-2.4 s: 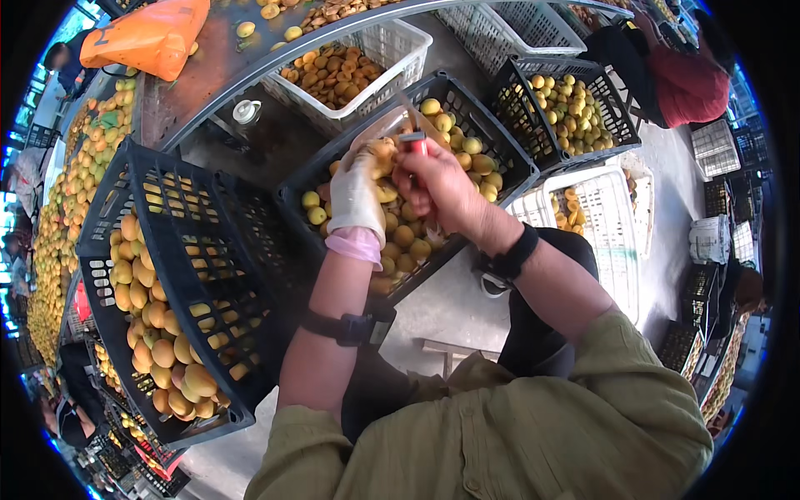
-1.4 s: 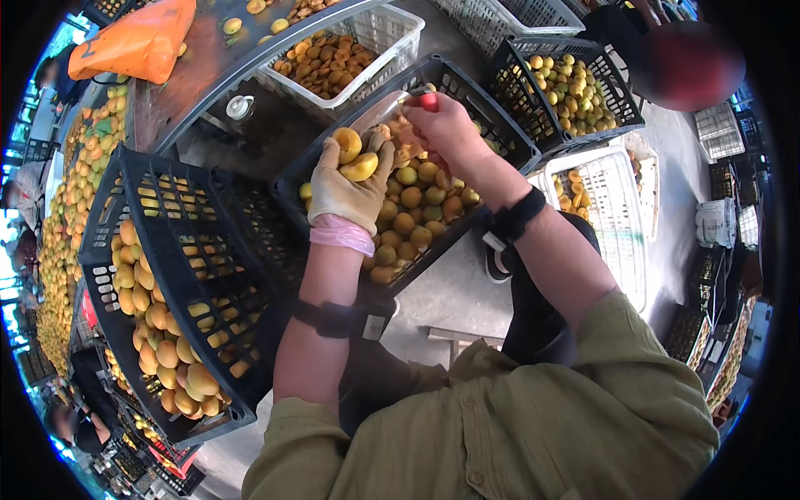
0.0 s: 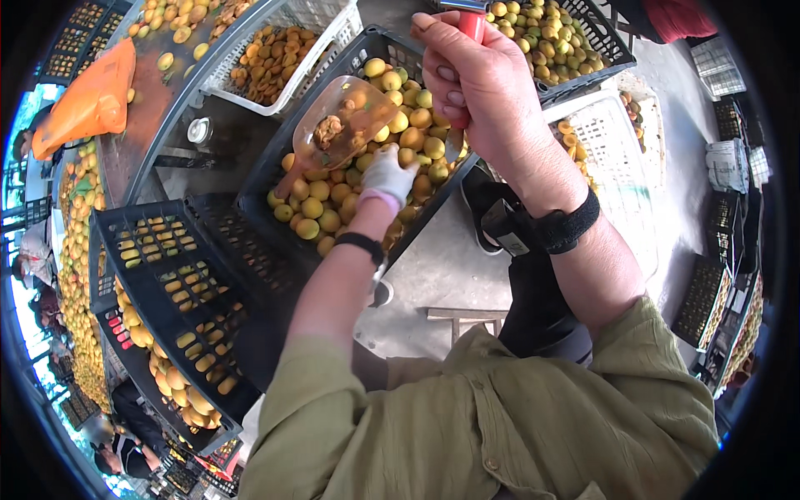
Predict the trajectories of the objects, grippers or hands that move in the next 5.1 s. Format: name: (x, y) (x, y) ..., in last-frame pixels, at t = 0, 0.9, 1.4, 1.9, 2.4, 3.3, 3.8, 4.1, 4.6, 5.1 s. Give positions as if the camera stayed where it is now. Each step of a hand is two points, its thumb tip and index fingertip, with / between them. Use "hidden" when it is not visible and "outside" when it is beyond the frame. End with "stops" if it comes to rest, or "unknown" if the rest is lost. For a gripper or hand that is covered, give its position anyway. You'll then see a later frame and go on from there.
red-handled pitting knife: (471, 21) (365, 145) (371, 152) (330, 175) (332, 152) (323, 165) (324, 143) (308, 134) (271, 163) (280, 137)
yellow apricot: hidden (281, 155) (273, 164) (282, 158) (273, 159) (269, 150) (248, 154) (277, 150) (248, 186) (220, 207)
left hand: (413, 163)/(393, 147) (299, 169)/(269, 130) (289, 175)/(267, 128) (264, 167)/(295, 130) (256, 161)/(284, 136) (256, 155)/(269, 135) (219, 170)/(257, 129) (240, 167)/(262, 128) (217, 170)/(238, 173) (163, 201)/(216, 179)
right hand: (428, 4)/(437, 46) (345, 163)/(359, 152) (348, 172)/(367, 154) (305, 192)/(331, 186) (311, 172)/(342, 171) (304, 186)/(330, 172) (299, 172)/(320, 166) (270, 174)/(298, 131) (241, 187)/(258, 174) (278, 112)/(272, 184)

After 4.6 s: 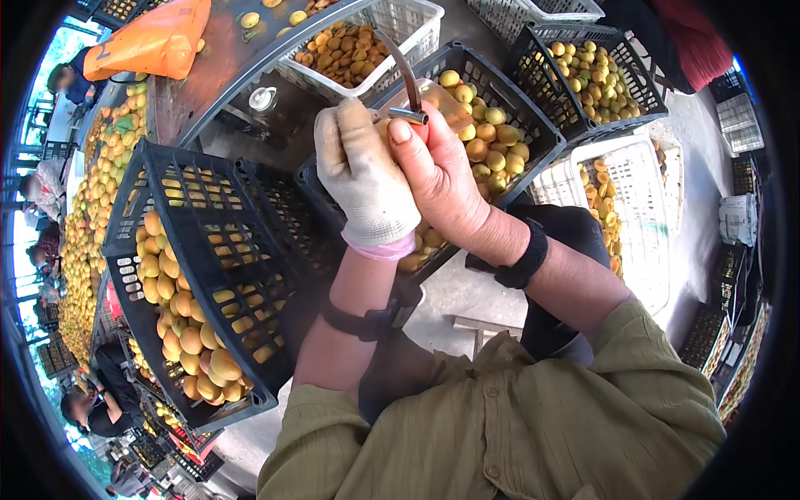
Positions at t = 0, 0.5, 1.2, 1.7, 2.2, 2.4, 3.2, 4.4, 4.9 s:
red-handled pitting knife: (415, 116) (418, 100) (509, 58) (503, 66) (494, 71) (498, 78) (454, 75) (538, 46) (605, 57)
yellow apricot: (385, 131) (340, 145) (409, 154) (434, 173) (431, 177) (437, 180) (410, 158) (360, 41) hidden
left hand: (360, 106)/(375, 117) (282, 118)/(341, 119) (361, 117)/(415, 111) (388, 122)/(426, 121) (386, 125)/(421, 128) (397, 132)/(420, 135) (379, 123)/(405, 123) (318, 68)/(350, 72) (507, 144)/(510, 128)
right hand: (389, 126)/(387, 127) (419, 79)/(400, 139) (483, 47)/(489, 92) (479, 39)/(473, 95) (476, 50)/(467, 98) (484, 55)/(474, 95) (419, 85)/(421, 97) (516, 43)/(505, 47) (583, 48)/(574, 50)

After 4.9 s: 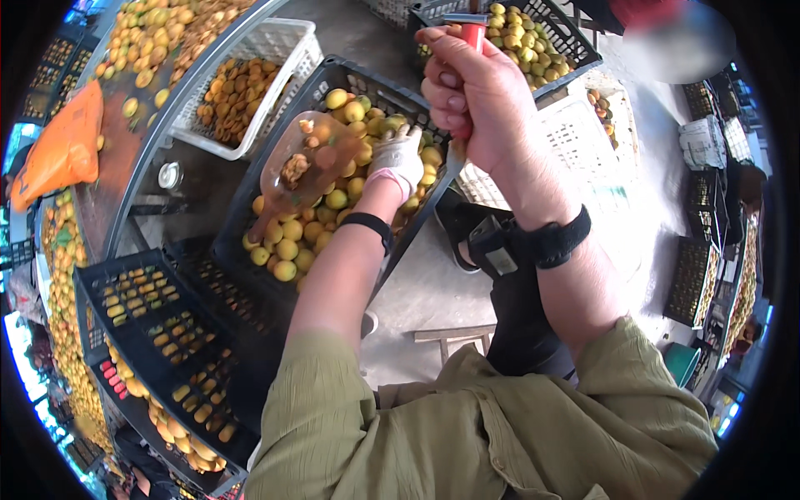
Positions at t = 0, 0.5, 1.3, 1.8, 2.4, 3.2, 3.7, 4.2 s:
red-handled pitting knife: (472, 31) (434, 36) (323, 207) (320, 186) (286, 198) (281, 208) (277, 221) (264, 236)
yellow apricot: hidden (379, 152) (236, 218) (201, 223) (222, 219) (194, 222) (206, 224) (209, 224)
left hand: (412, 151)/(413, 131) (396, 164)/(370, 135) (253, 231)/(229, 193) (166, 246)/(214, 186) (191, 236)/(224, 191) (187, 240)/(191, 188) (192, 247)/(214, 191) (173, 250)/(216, 189)
right hand: (433, 33)/(425, 39) (433, 31)/(427, 81) (307, 230)/(332, 215) (303, 205)/(328, 216) (258, 244)/(263, 197) (256, 237)/(286, 221) (256, 244)/(293, 230) (243, 260)/(272, 240)

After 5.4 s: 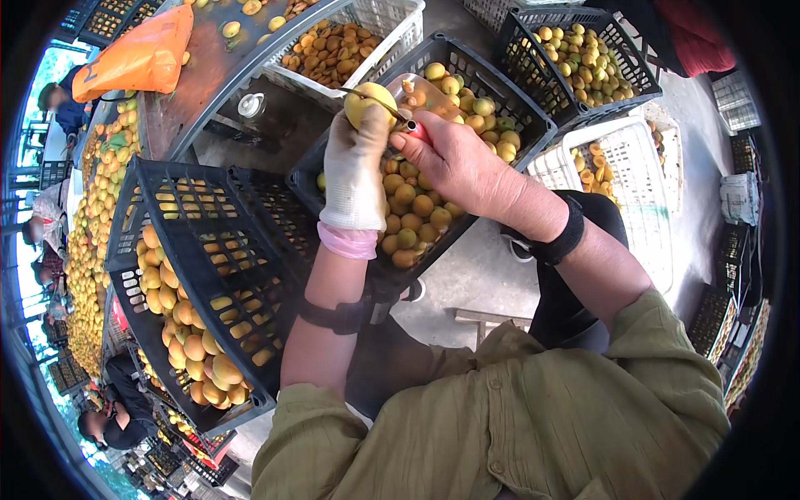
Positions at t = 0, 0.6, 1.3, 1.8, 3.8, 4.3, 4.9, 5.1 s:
red-handled pitting knife: (412, 126) (405, 142) (438, 116) (407, 128) (428, 84) (492, 26) (517, 32) (516, 37)
yellow apricot: (370, 106) (357, 111) (352, 117) (389, 144) (386, 122) (411, 139) (422, 148) (434, 153)
left hand: (368, 106)/(374, 95) (319, 107)/(367, 99) (307, 105)/(369, 98) (323, 121)/(360, 114) (409, 117)/(394, 92) (421, 125)/(428, 122) (409, 116)/(433, 117) (411, 114)/(434, 122)
right hand: (393, 141)/(417, 143) (394, 159)/(414, 153) (392, 150)/(415, 111) (368, 160)/(402, 130) (399, 102)/(406, 107) (455, 18)/(467, 56) (501, 9)/(492, 58) (496, 14)/(481, 61)

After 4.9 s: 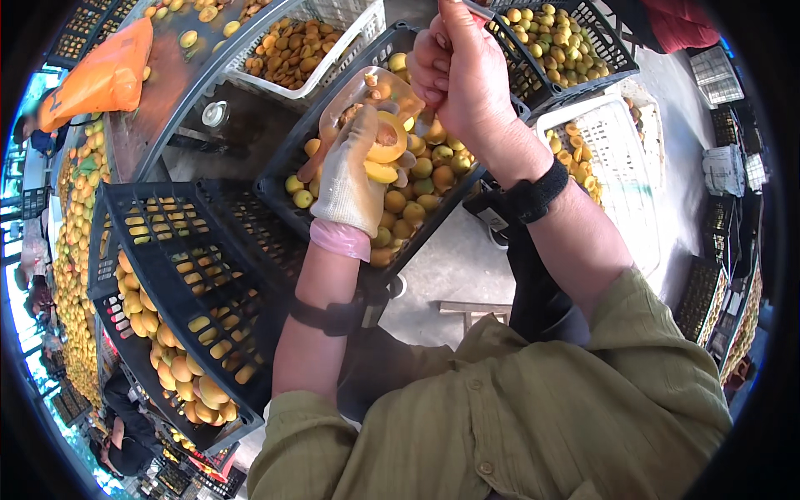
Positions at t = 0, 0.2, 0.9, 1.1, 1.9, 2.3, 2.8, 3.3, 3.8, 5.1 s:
red-handled pitting knife: (476, 12) (475, 19) (463, 38) (416, 35) (374, 98) (420, 96) (403, 74) (372, 121) (368, 125) (487, 26)
yellow apricot: (382, 146) (396, 150) (401, 158) (395, 170) (356, 147) (339, 130) (335, 137) (321, 145) (315, 132) (395, 169)
left hand: (365, 114)/(393, 112) (367, 111)/(394, 117) (379, 127)/(381, 119) (385, 137)/(399, 134) (313, 115)/(349, 107) (302, 117)/(345, 104) (301, 132)/(330, 110) (278, 133)/(307, 116) (271, 137)/(299, 118) (388, 145)/(394, 124)
right hand: outside/(450, 44) outside/(437, 48) (444, 16)/(434, 60) (384, 24)/(388, 71) (349, 131)/(355, 94) (401, 116)/(422, 115) (384, 83)/(395, 99) (352, 161)/(344, 135) (346, 152)/(347, 146) (448, 7)/(445, 51)

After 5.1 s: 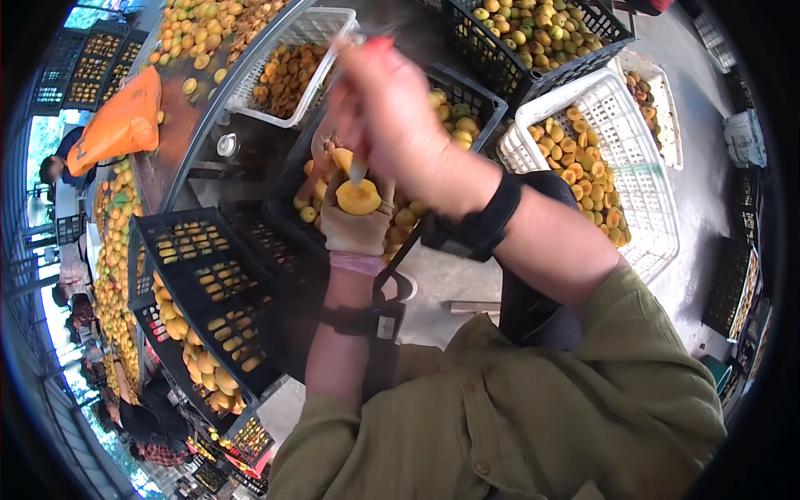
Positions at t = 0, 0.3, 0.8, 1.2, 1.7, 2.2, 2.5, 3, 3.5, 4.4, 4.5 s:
red-handled pitting knife: (376, 47) (399, 19) (322, 35) (315, 38) (314, 54) (263, 124) (265, 154) (271, 160) (287, 155) (379, 72) (383, 69)
yellow apricot: (355, 187) (358, 195) (434, 132) hidden hidden hidden hidden hidden hidden hidden hidden
left hand: (342, 169)/(351, 147) (347, 175)/(359, 162) (416, 106)/(441, 108) (440, 95)/(464, 107) (333, 212)/(356, 202) (280, 178)/(316, 159) (276, 185)/(291, 177) (280, 190)/(287, 185) (289, 188)/(310, 184) (365, 201)/(353, 204) (378, 198)/(361, 200)
right hand: (332, 47)/(343, 85) (369, 14)/(369, 41) (298, 40)/(307, 57) (286, 41)/(295, 57) (291, 61)/(302, 75) (294, 108)/(323, 109) (595, 142)/(590, 141) (552, 174)/(551, 168) (586, 151)/(586, 152) (366, 98)/(368, 108) (367, 92)/(367, 95)

